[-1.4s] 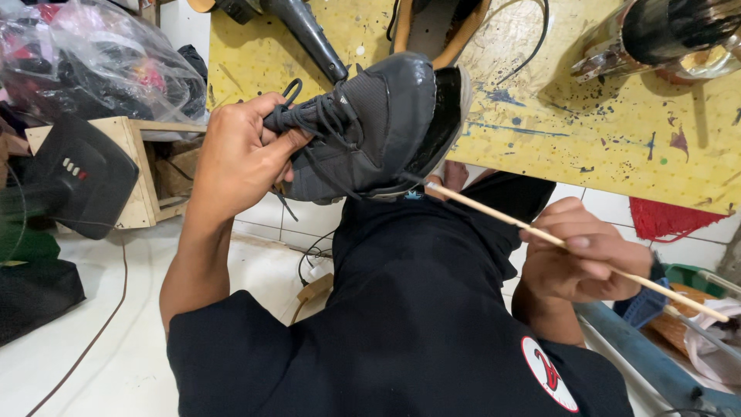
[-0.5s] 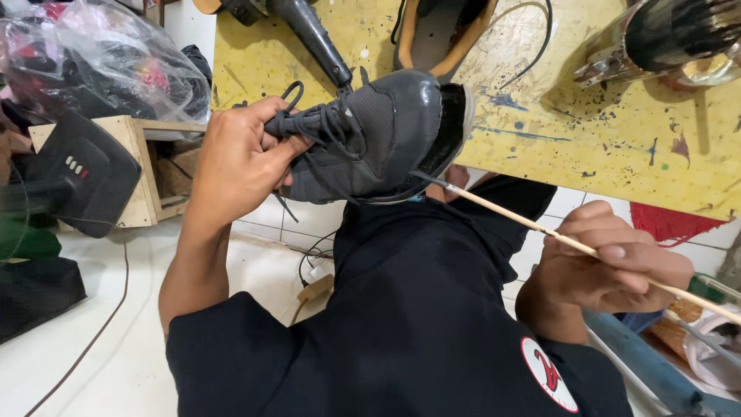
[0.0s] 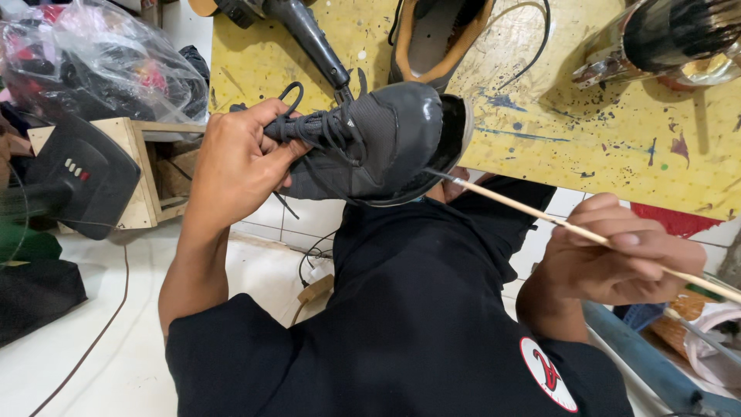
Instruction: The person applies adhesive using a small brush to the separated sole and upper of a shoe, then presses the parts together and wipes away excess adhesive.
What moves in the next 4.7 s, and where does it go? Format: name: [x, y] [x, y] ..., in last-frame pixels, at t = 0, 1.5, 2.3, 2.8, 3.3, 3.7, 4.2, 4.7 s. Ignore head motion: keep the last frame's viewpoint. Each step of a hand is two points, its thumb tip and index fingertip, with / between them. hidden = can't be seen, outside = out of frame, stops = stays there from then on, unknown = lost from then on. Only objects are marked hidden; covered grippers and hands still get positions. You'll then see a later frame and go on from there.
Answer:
gray sneaker with tan lining: [365, 146] [229, 120] [303, 167] [313, 182] [313, 181] [312, 179] [319, 182] [308, 176]
thin long wooden brush: [585, 234] hidden [565, 198] [584, 178] [565, 166] [556, 185] [575, 180] [592, 159]
left hand: [311, 141]/[305, 142] [165, 169]/[160, 116] [255, 155]/[256, 156] [269, 166]/[265, 162] [272, 160]/[259, 171] [273, 155]/[255, 171] [278, 164]/[271, 157] [251, 155]/[266, 170]
right hand: [650, 268]/[630, 249] [587, 179]/[562, 178] [655, 227]/[619, 206] [651, 202]/[613, 186] [620, 177]/[586, 163] [605, 192]/[570, 180] [622, 185]/[584, 177] [703, 169]/[660, 161]

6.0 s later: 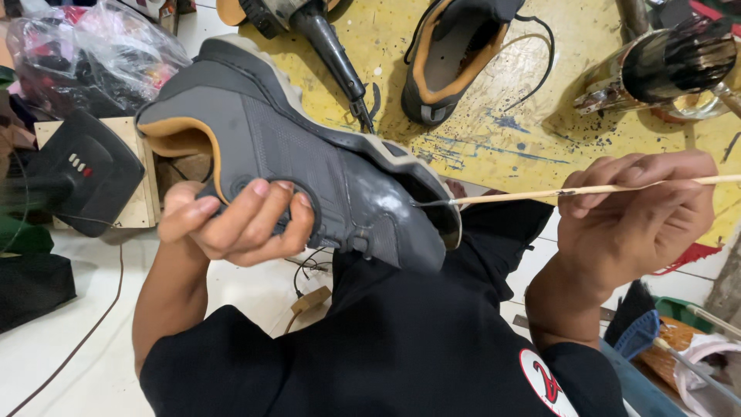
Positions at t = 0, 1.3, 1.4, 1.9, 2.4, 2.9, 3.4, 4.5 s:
gray sneaker with tan lining: [295, 156] [291, 138] [290, 137] [302, 126] [323, 129] [332, 134] [338, 120] [353, 67]
gray sneaker with tan lining: [457, 49] [457, 49] [457, 49] [457, 49] [457, 49] [457, 49] [457, 49] [481, 15]
thin long wooden brush: [579, 191] [582, 182] [585, 186] [594, 207] [598, 218] [600, 230] [586, 234] [508, 61]
left hand: [290, 203]/[298, 202] [250, 159]/[275, 172] [251, 155]/[269, 170] [237, 114]/[263, 135] [221, 117]/[267, 134] [227, 138]/[267, 131] [255, 145]/[264, 130] [327, 66]/[305, 91]
right hand: [686, 184]/[635, 180] [666, 168]/[624, 172] [670, 173]/[628, 176] [690, 212]/[644, 206] [690, 248]/[656, 226] [674, 258]/[639, 239] [637, 273]/[611, 247] [422, 114]/[447, 122]

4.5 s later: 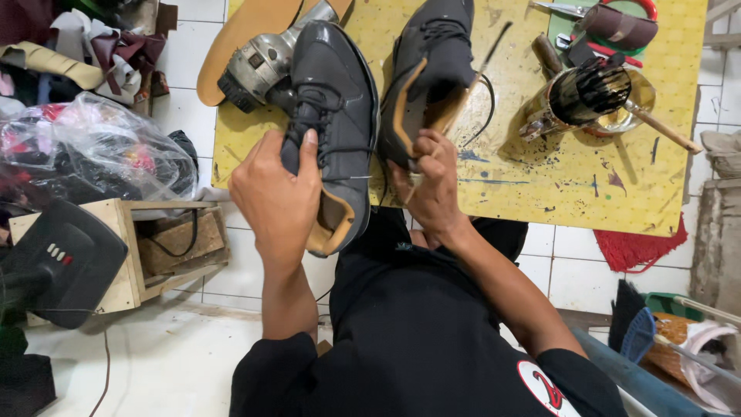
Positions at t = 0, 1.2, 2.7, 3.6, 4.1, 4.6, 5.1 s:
gray sneaker with tan lining: [331, 133] [394, 96] stops
gray sneaker with tan lining: [428, 79] [505, 168] [319, 250] [311, 253] [305, 256] [312, 256] [370, 248]
thin long wooden brush: [457, 110] [629, 340] [613, 271] [577, 258] [585, 250] [593, 243] [563, 224]
left hand: [308, 135]/[291, 157] [389, 69]/[382, 36] [174, 122]/[263, 204] [184, 104]/[259, 191] [183, 116]/[251, 196] [167, 148]/[254, 221] [176, 281]/[302, 222]
right hand: [393, 161]/[417, 165] [527, 325]/[584, 330] [672, 315]/[651, 299] [641, 268]/[601, 262] [653, 271]/[622, 259] [636, 249]/[617, 241] [509, 338]/[540, 283]

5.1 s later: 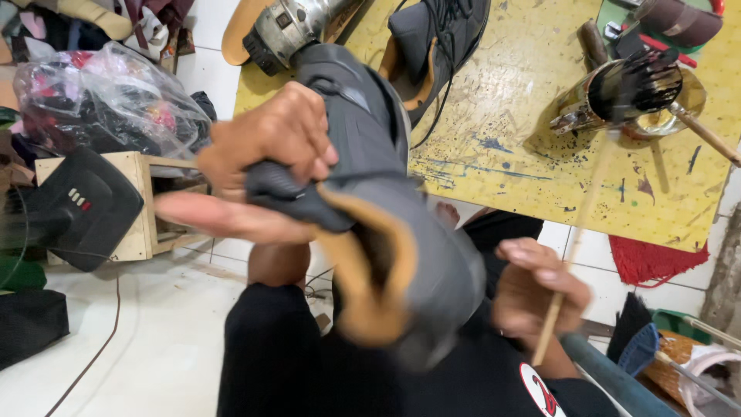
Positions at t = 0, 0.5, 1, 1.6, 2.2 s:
gray sneaker with tan lining: [376, 208] [465, 218] [522, 185] [371, 116] [370, 112]
thin long wooden brush: [582, 220] [614, 176] [610, 78] [682, 227] [549, 290]
left hand: [174, 227]/[309, 184] [331, 253]/[394, 164] [445, 227]/[435, 148] [316, 106]/[288, 79] [312, 79]/[289, 56]
right hand: [509, 331]/[549, 279] [562, 258]/[567, 221] [643, 173]/[718, 145] [722, 344]/[717, 328] [595, 313]/[563, 291]

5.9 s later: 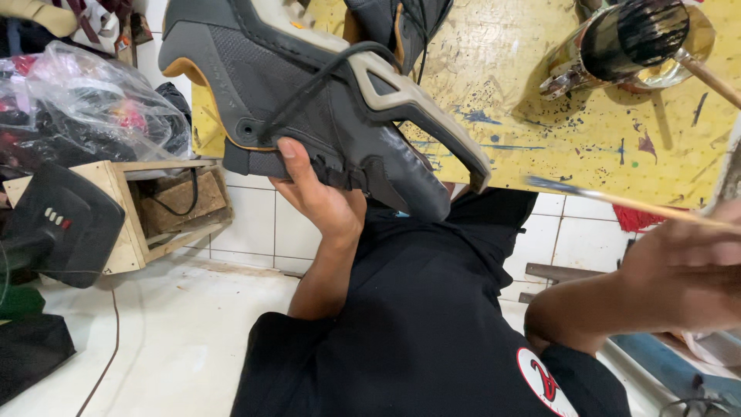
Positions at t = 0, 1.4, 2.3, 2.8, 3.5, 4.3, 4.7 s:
gray sneaker with tan lining: [324, 104] [322, 110] [318, 107] [320, 102] [328, 105] [334, 116] [333, 117]
thin long wooden brush: [643, 206] [590, 235] [589, 241] [592, 235] [596, 226] [592, 197] [592, 195]
left hand: [287, 147]/[259, 115] [282, 163]/[258, 125] [271, 155]/[264, 117] [271, 148]/[269, 110] [279, 138]/[268, 127] [299, 152]/[261, 129] [302, 157]/[262, 138]
right hand: [732, 231]/[707, 249] [681, 248]/[679, 264] [694, 255]/[682, 260] [664, 249]/[713, 265] [667, 248]/[667, 244] [636, 218]/[712, 230] [658, 217]/[686, 228]

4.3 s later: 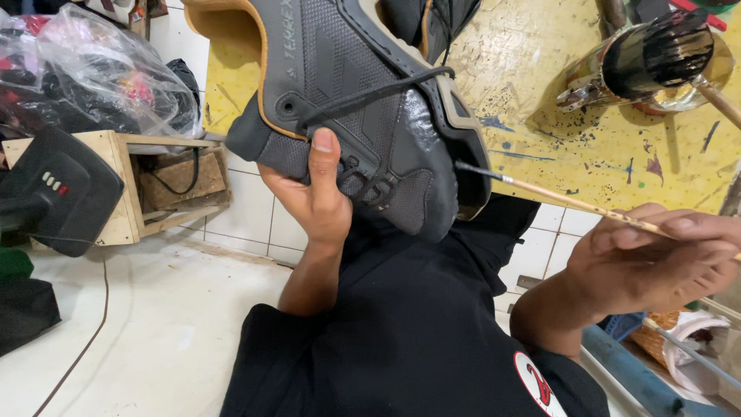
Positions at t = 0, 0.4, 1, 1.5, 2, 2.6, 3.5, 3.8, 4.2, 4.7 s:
gray sneaker with tan lining: [359, 104] [358, 105] [354, 102] [352, 100] [350, 96] [350, 99] [339, 103] [335, 105] [331, 106] [330, 112]
thin long wooden brush: [602, 212] [603, 210] [597, 205] [596, 231] [589, 269] [598, 254] [585, 257] [586, 253] [585, 255] [600, 238]
left hand: [321, 137]/[284, 110] [323, 142]/[285, 119] [312, 115]/[278, 89] [303, 97]/[267, 68] [298, 83]/[262, 52] [304, 87]/[257, 58] [287, 96]/[238, 68] [282, 103]/[232, 77] [281, 106]/[232, 80] [277, 113]/[236, 88]
right hand: [644, 237]/[721, 254] [667, 238]/[695, 250] [673, 225]/[667, 230] [683, 264]/[661, 243] [673, 291]/[632, 273] [678, 282]/[639, 257] [654, 277]/[616, 262] [639, 265]/[622, 255] [647, 272]/[614, 254] [650, 257]/[620, 245]

